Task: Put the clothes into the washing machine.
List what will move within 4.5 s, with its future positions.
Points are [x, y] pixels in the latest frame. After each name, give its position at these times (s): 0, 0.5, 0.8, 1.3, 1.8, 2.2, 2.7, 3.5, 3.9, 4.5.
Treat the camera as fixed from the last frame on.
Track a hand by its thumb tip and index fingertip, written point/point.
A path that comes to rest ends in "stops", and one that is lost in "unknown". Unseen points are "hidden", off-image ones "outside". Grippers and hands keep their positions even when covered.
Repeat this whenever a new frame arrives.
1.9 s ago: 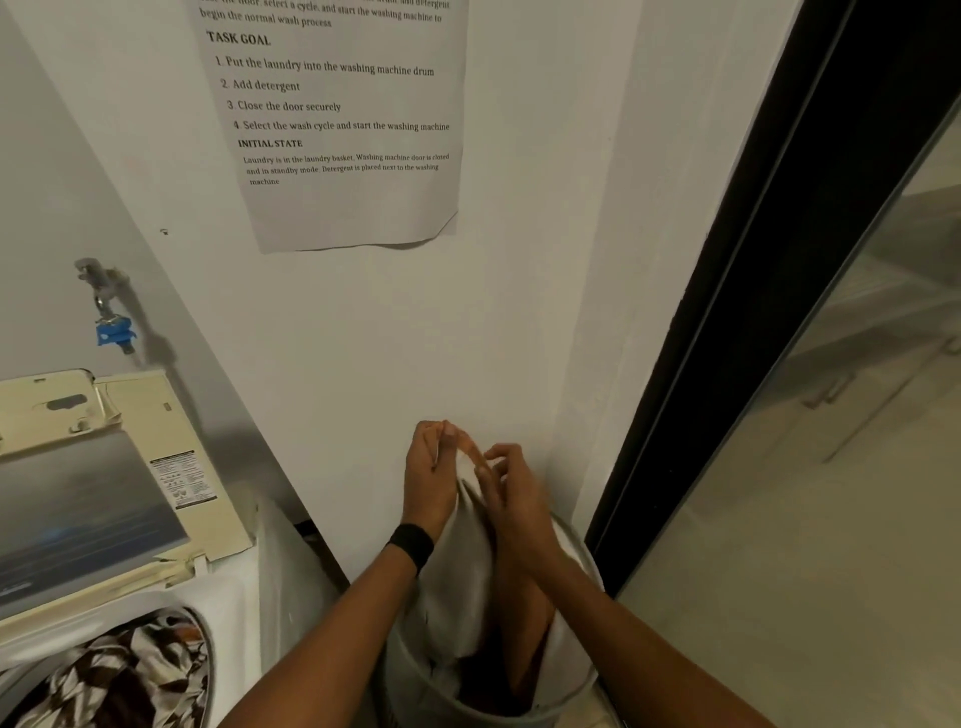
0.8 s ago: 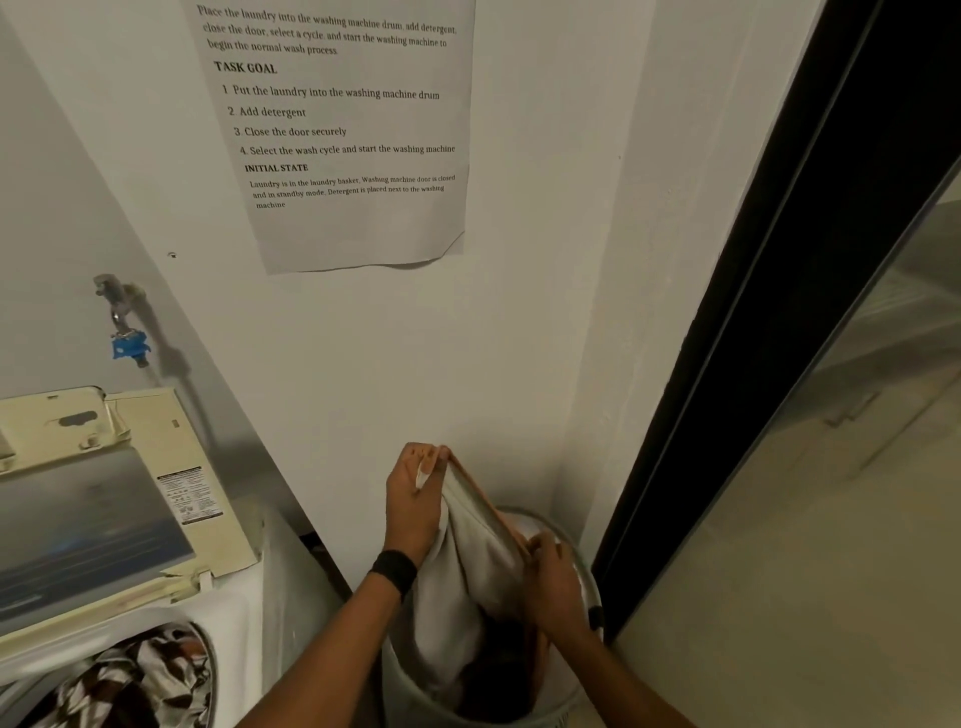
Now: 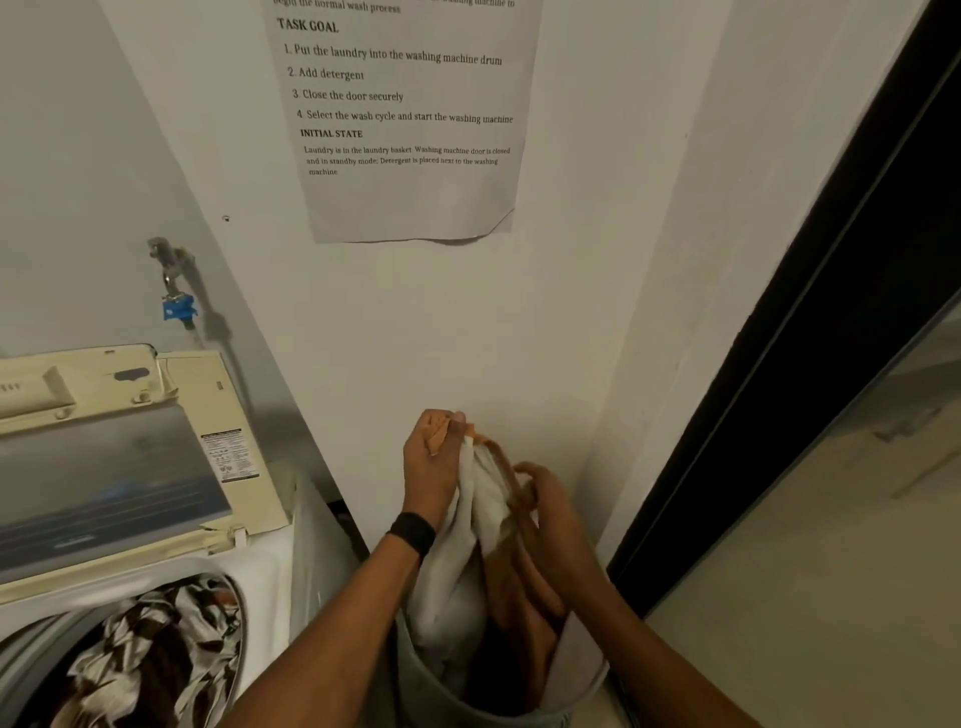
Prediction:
orange cloth with white lining: [483, 570] [497, 567] [492, 580] [478, 559] [477, 581] [468, 571] [467, 548] [459, 567] [459, 550] [438, 568]
left hand: [460, 415]/[461, 433] [527, 478]/[493, 431] [486, 458]/[479, 455] [442, 446]/[430, 437] [466, 431]/[469, 437] [438, 413]/[441, 418] [449, 416]/[444, 405] [449, 437]/[437, 441] [442, 431]/[423, 435] [435, 411]/[433, 415]
right hand: [510, 494]/[513, 472] [511, 424]/[503, 442] [503, 453]/[506, 456] [517, 472]/[509, 484] [483, 455]/[485, 450] [539, 539]/[529, 542] [454, 389]/[450, 404] [526, 470]/[519, 465] [531, 401]/[515, 399] [461, 486]/[472, 452]

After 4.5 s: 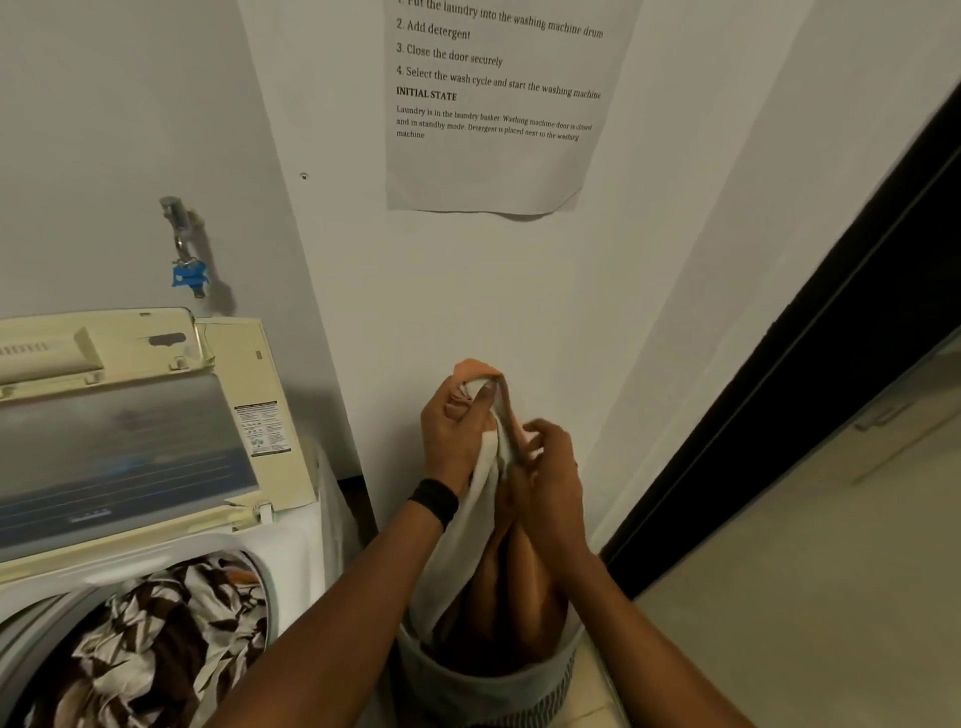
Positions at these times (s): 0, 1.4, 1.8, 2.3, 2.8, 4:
orange cloth with white lining: [493, 540] [500, 537] [517, 512] [496, 538] [517, 500] [511, 513]
left hand: [488, 387]/[485, 392] [485, 402]/[476, 417] [502, 404]/[484, 387] [489, 398]/[478, 417] [482, 382]/[477, 396] [468, 375]/[469, 404]
right hand: [511, 462]/[522, 429] [542, 511]/[551, 495] [568, 376]/[547, 378] [512, 471]/[522, 442] [568, 369]/[543, 372] [547, 419]/[536, 416]

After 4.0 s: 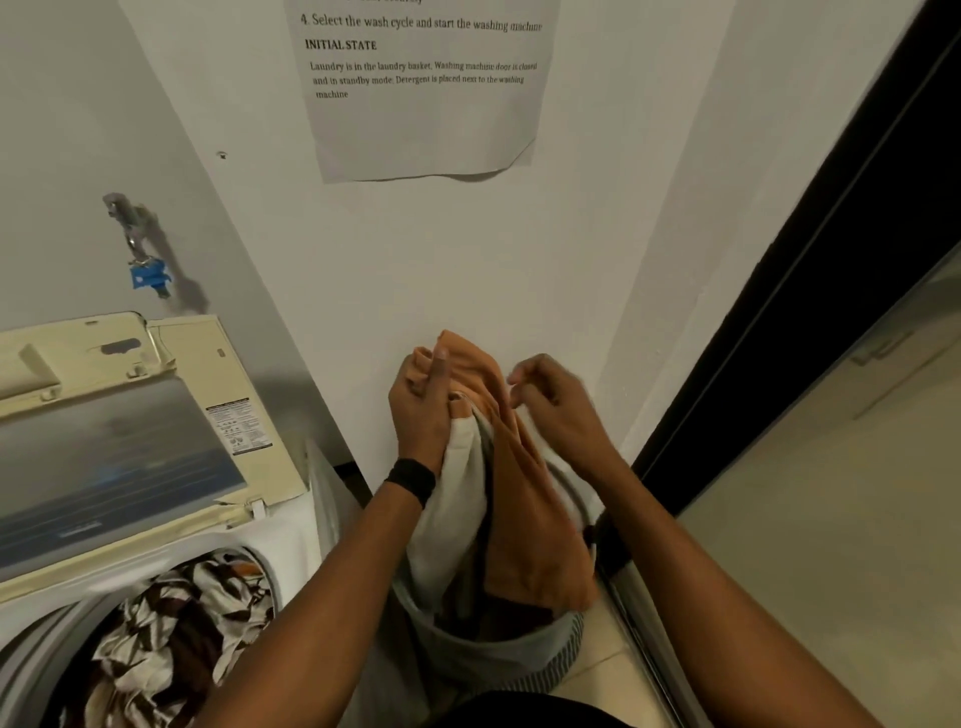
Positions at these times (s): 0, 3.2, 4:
orange cloth with white lining: [495, 488] [501, 425] [515, 396]
left hand: [439, 352]/[443, 382] [498, 420]/[454, 375] [464, 384]/[456, 378]
right hand: [524, 390]/[512, 388] [483, 393]/[482, 333] [560, 308]/[558, 324]

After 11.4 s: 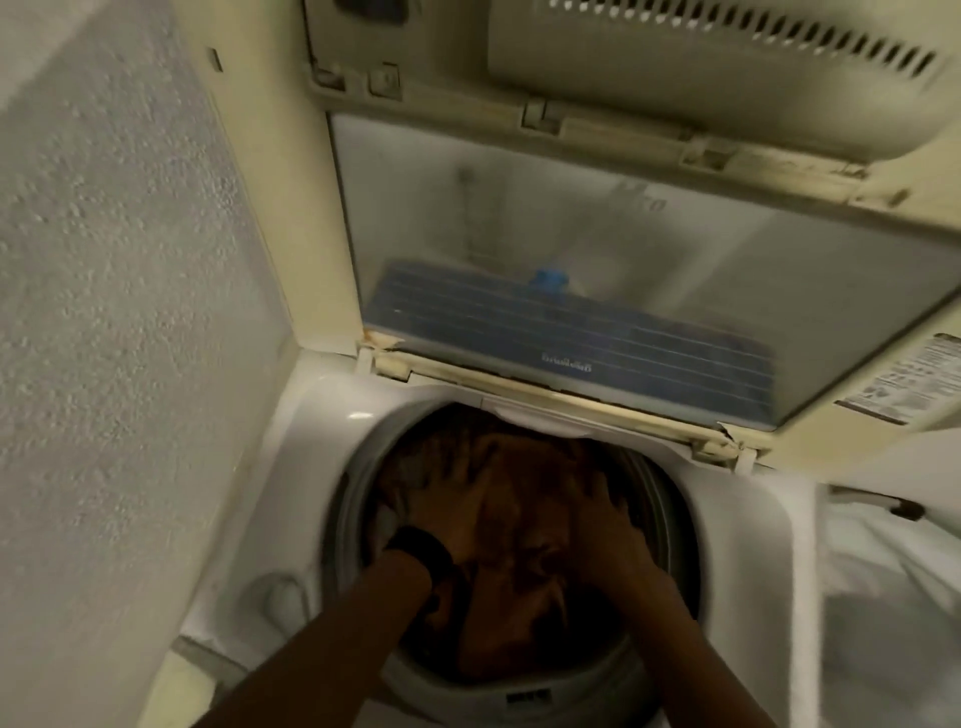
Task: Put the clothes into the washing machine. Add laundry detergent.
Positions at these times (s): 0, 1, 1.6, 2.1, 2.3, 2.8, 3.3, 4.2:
orange cloth with white lining: [514, 548] [502, 547] [437, 541] stops
left hand: [515, 517]/[496, 438] [485, 559]/[467, 459] [493, 630]/[357, 503] unknown
right hand: [531, 538]/[556, 467] [516, 555]/[539, 461] [474, 721]/[493, 462] unknown

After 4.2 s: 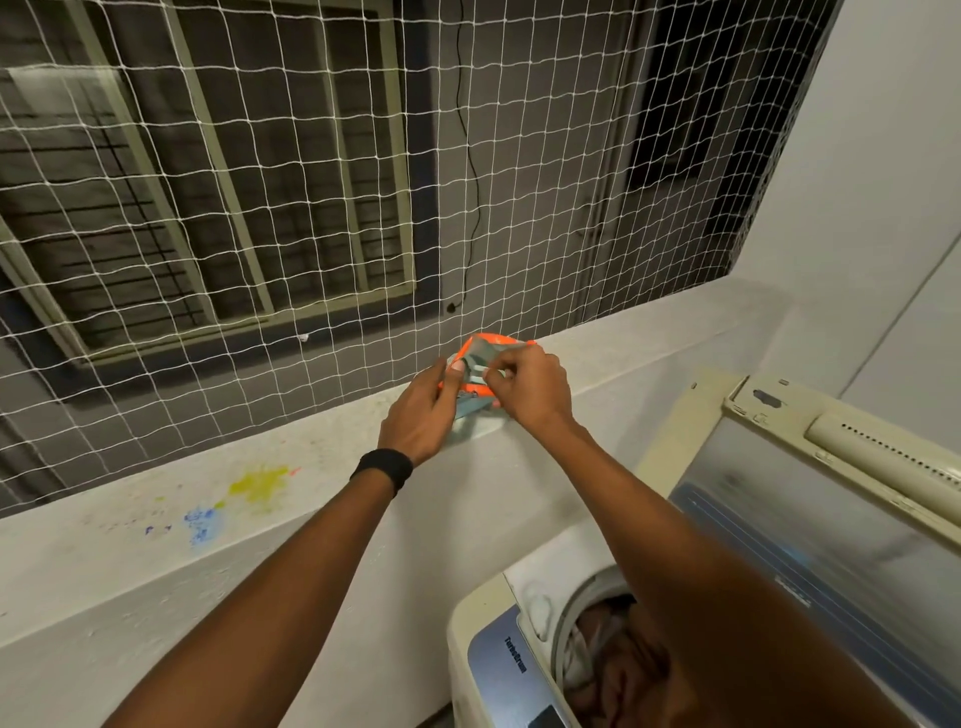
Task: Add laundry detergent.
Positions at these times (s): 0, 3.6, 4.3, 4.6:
mint green detergent scoop: [480, 368] [759, 649] [774, 652] [808, 663]
right hand: [492, 371]/[488, 373] [789, 703]/[787, 687] [814, 705]/[813, 690] [834, 722]/[831, 711]

